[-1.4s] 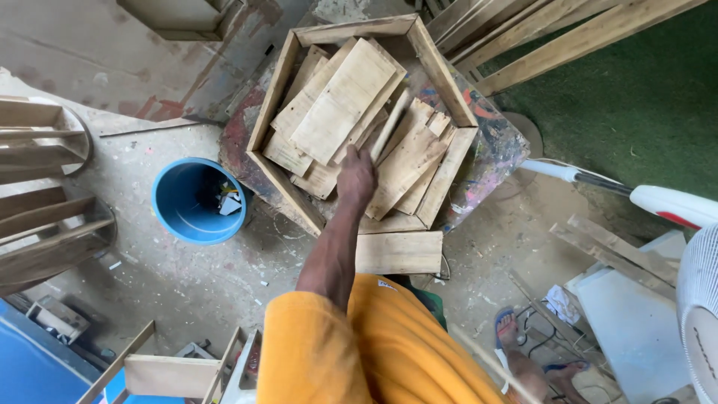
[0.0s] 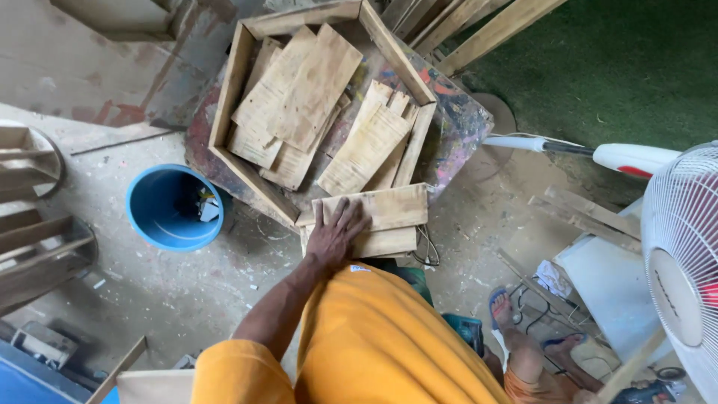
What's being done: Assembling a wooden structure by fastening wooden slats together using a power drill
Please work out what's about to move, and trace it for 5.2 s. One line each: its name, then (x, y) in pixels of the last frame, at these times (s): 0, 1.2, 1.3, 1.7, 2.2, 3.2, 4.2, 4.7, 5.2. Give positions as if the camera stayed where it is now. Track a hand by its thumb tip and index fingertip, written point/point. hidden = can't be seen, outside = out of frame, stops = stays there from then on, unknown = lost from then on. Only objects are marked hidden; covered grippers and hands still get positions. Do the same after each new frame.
teal power drill: hidden (468, 249) (467, 248) (460, 242) (459, 238) (450, 224) (470, 265) (466, 267) (463, 259)
left hand: (353, 243)/(368, 220) (389, 219)/(390, 185) (389, 220)/(391, 185) (392, 224)/(388, 189) (383, 214)/(389, 192) (388, 206)/(389, 193) (394, 221)/(387, 193) (405, 230)/(388, 194) (398, 227)/(388, 196)

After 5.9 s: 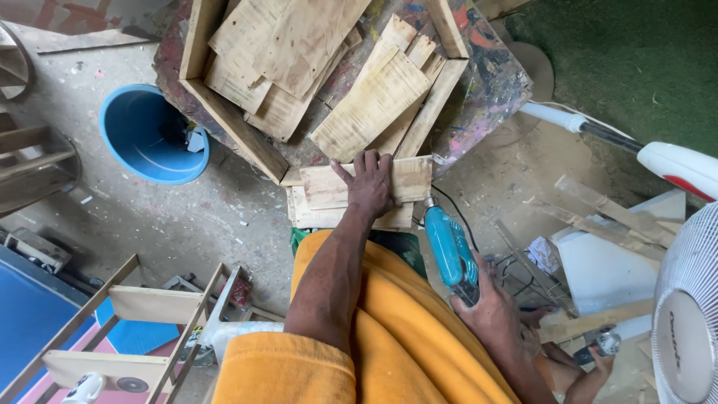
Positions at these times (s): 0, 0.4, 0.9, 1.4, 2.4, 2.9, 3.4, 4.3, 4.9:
teal power drill: (450, 248) (447, 243) (447, 286) (465, 307) (458, 244) (453, 239) (450, 238) (453, 220) (461, 263)
pale wooden slat: (366, 182) (367, 182) (364, 183) (377, 166) (367, 189) (365, 191) (363, 185) (364, 184) (367, 190)
left hand: (397, 206)/(385, 162) (392, 202)/(386, 165) (385, 188)/(384, 164) (352, 168)/(345, 166) (384, 194)/(396, 162) (389, 186)/(396, 165) (380, 198)/(391, 160) (382, 186)/(393, 158) (385, 187)/(397, 153)
right hand: (455, 298)/(476, 250) (453, 292)/(469, 244) (458, 342)/(473, 307) (459, 322)/(482, 304) (452, 286)/(464, 282) (447, 282)/(463, 275) (448, 289)/(472, 248) (458, 271)/(475, 226) (467, 315)/(485, 280)

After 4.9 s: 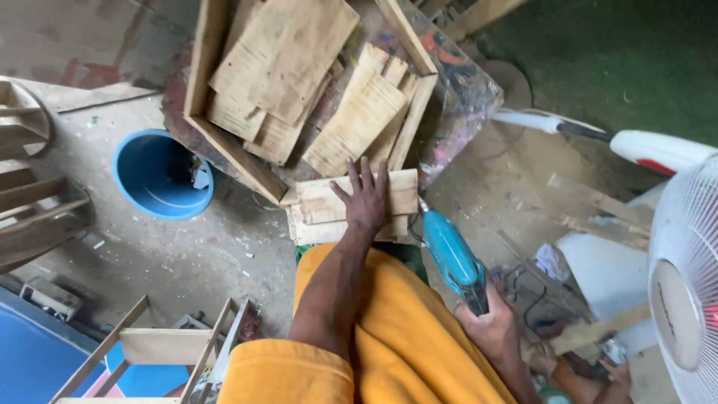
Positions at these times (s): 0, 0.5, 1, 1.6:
teal power drill: (452, 254) (445, 254) (445, 254) (437, 249)
right hand: (463, 302)/(476, 267) (447, 300)/(462, 284) (450, 300)/(469, 270) (443, 298)/(464, 253)

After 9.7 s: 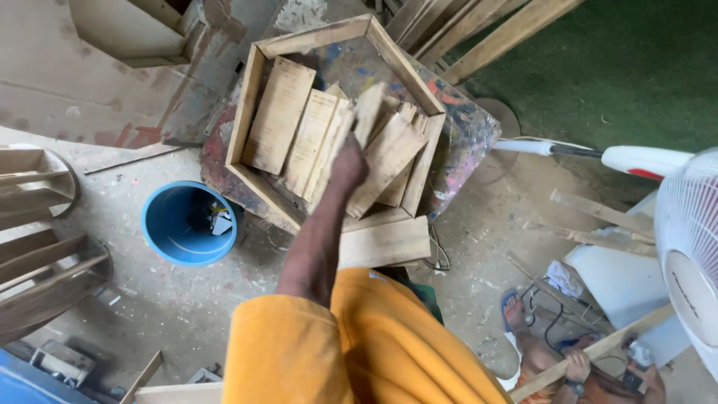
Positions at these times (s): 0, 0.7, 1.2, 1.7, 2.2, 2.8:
teal power drill: hidden (507, 317) (497, 286) (484, 262) (473, 251) (482, 275)
tan wooden slat: (362, 129) (378, 204) (387, 228) stops
left hand: (366, 159)/(359, 151) (361, 238)/(377, 211) (386, 238)/(398, 205) (384, 232)/(399, 207) stops

